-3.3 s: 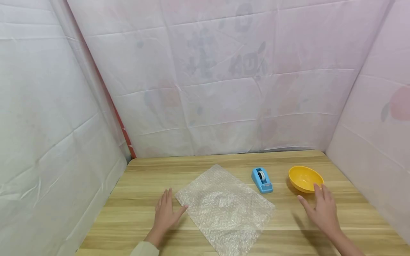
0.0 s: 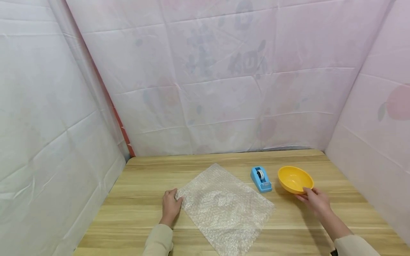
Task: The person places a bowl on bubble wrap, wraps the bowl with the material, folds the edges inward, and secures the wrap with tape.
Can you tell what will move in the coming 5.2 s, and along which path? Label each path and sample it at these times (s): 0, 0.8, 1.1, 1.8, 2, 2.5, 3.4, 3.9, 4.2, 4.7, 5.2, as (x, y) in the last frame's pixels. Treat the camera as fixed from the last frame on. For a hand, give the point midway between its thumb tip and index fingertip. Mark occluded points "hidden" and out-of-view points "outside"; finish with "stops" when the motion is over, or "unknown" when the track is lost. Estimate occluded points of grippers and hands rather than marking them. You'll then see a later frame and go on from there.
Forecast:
yellow plastic bowl: (296, 180) (285, 183) (281, 186) (274, 187) (269, 189) (258, 190) (235, 193) (227, 192) (224, 192) stops
right hand: (317, 188) (307, 193) (304, 195) (295, 197) (291, 198) (279, 198) (254, 201) (246, 200) (242, 199) stops

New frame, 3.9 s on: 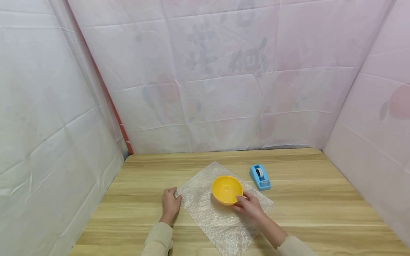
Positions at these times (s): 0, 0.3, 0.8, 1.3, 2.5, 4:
left hand: (183, 195) (183, 195) (184, 194) (183, 191) (191, 190) (213, 178)

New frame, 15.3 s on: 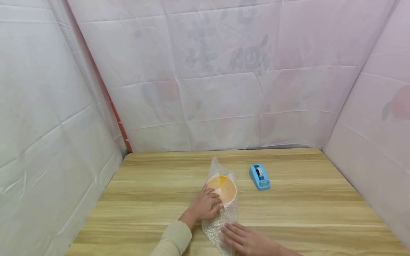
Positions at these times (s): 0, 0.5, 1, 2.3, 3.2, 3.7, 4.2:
clear bubble wrap sheet: (223, 205) (223, 205) (222, 205) (222, 195) (222, 191) stops
left hand: (228, 208) (228, 208) (228, 208) (228, 206) (224, 201) (226, 206) (223, 204)
right hand: (233, 253) (229, 255) outside (231, 213) (233, 193) (232, 190) (235, 195)

